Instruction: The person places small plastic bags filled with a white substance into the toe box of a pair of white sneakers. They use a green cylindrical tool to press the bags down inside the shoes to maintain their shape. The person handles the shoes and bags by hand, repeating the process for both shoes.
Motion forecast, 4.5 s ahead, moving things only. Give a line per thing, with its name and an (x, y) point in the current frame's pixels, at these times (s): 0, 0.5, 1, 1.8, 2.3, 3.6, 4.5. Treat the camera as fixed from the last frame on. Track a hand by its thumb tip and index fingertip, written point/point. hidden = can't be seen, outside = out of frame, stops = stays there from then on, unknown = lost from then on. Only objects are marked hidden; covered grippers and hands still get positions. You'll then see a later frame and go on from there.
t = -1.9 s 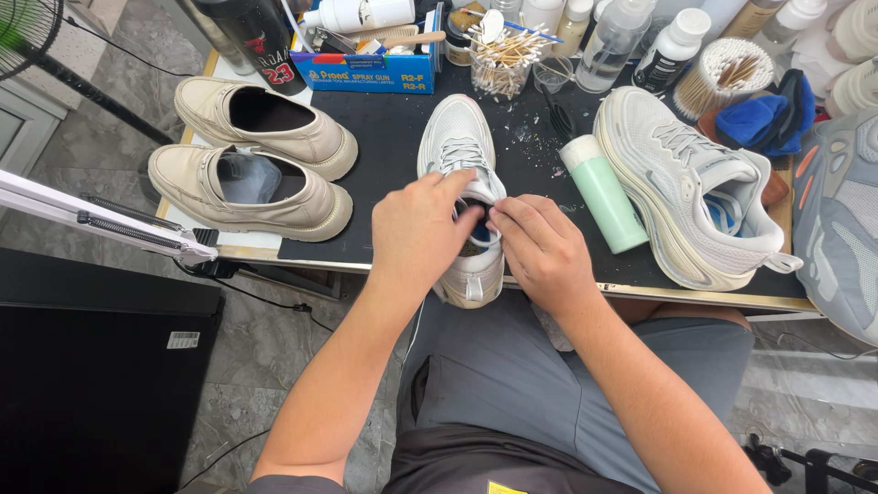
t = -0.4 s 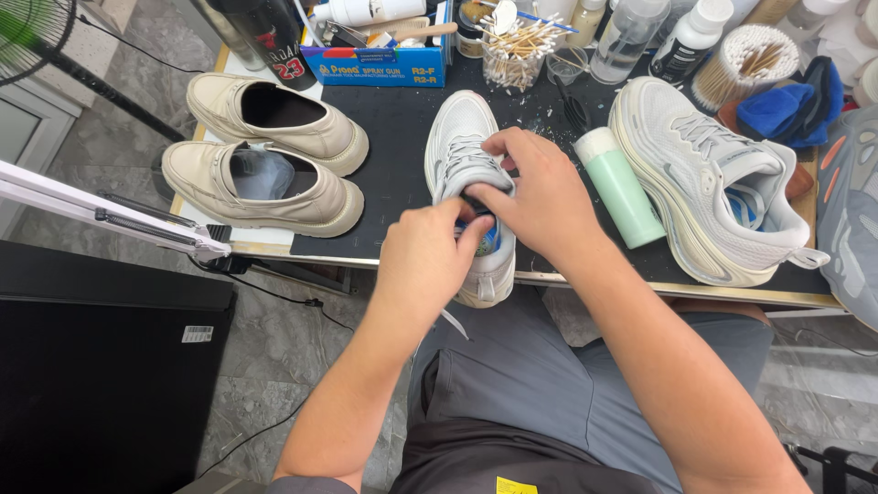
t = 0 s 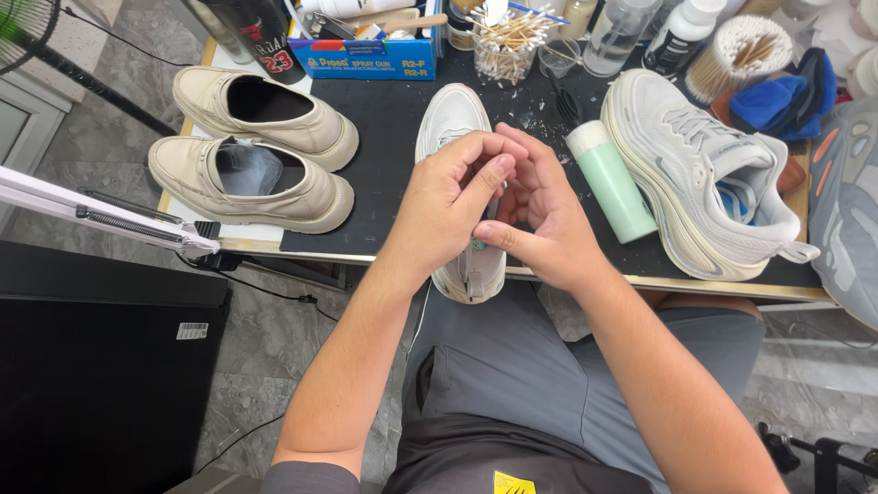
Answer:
left hand: (510, 160)/(522, 154) (464, 234)/(468, 224) (474, 288)/(441, 261) (482, 234)/(469, 234) (461, 227)/(458, 213) (438, 258)/(465, 251) (441, 296)/(424, 254)
right hand: (485, 232)/(500, 143) (498, 212)/(488, 199) (468, 241)/(457, 229) (488, 298)/(503, 264) (599, 281)/(623, 263) (708, 265)/(817, 250) (441, 304)/(455, 251)

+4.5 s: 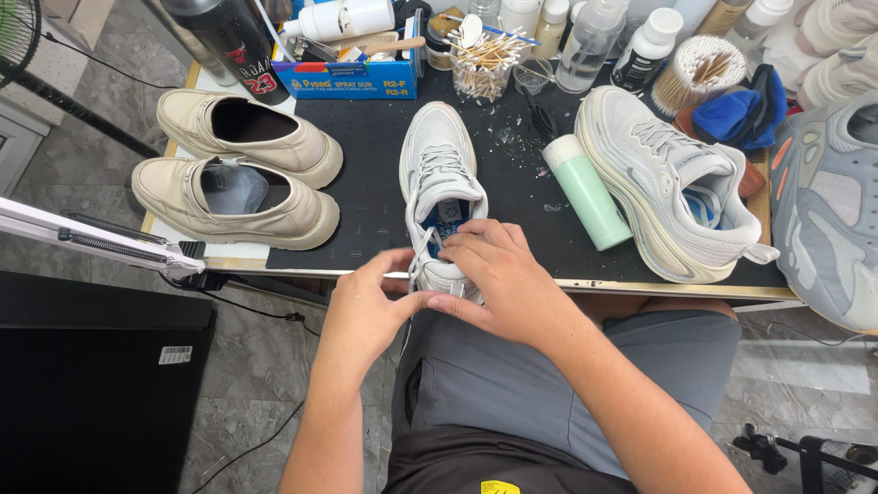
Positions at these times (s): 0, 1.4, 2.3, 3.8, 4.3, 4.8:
white running sneaker: (443, 200) (449, 199) (444, 207) (442, 212) (445, 211) (457, 214)
white running sneaker: (667, 181) (667, 181) (671, 187) (501, 157) stops
left hand: (431, 298)/(413, 258) (442, 237)/(419, 236) (422, 221)/(400, 193) (410, 181)/(354, 150) (399, 137)/(395, 128) (428, 162)/(402, 139)
right hand: (431, 305)/(443, 254) (458, 301)/(457, 243) (680, 252)/(740, 256) (525, 221)/(528, 191) (489, 232)/(511, 199) (506, 224)/(525, 182)

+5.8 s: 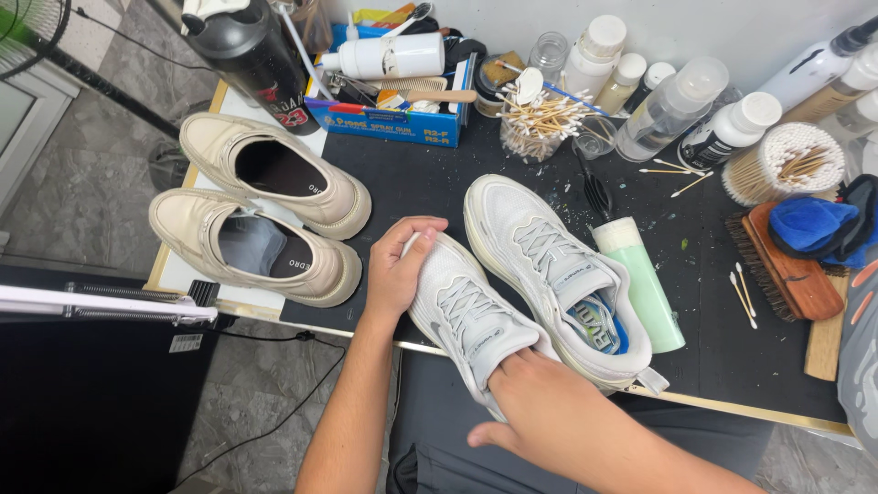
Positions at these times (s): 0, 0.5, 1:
white running sneaker: (556, 274) (551, 262) (544, 259)
left hand: (431, 228)/(443, 224) (491, 185)/(496, 165) (431, 201)/(440, 207)
right hand: (472, 447)/(485, 363) (532, 365)/(552, 291) (536, 357)/(557, 317)

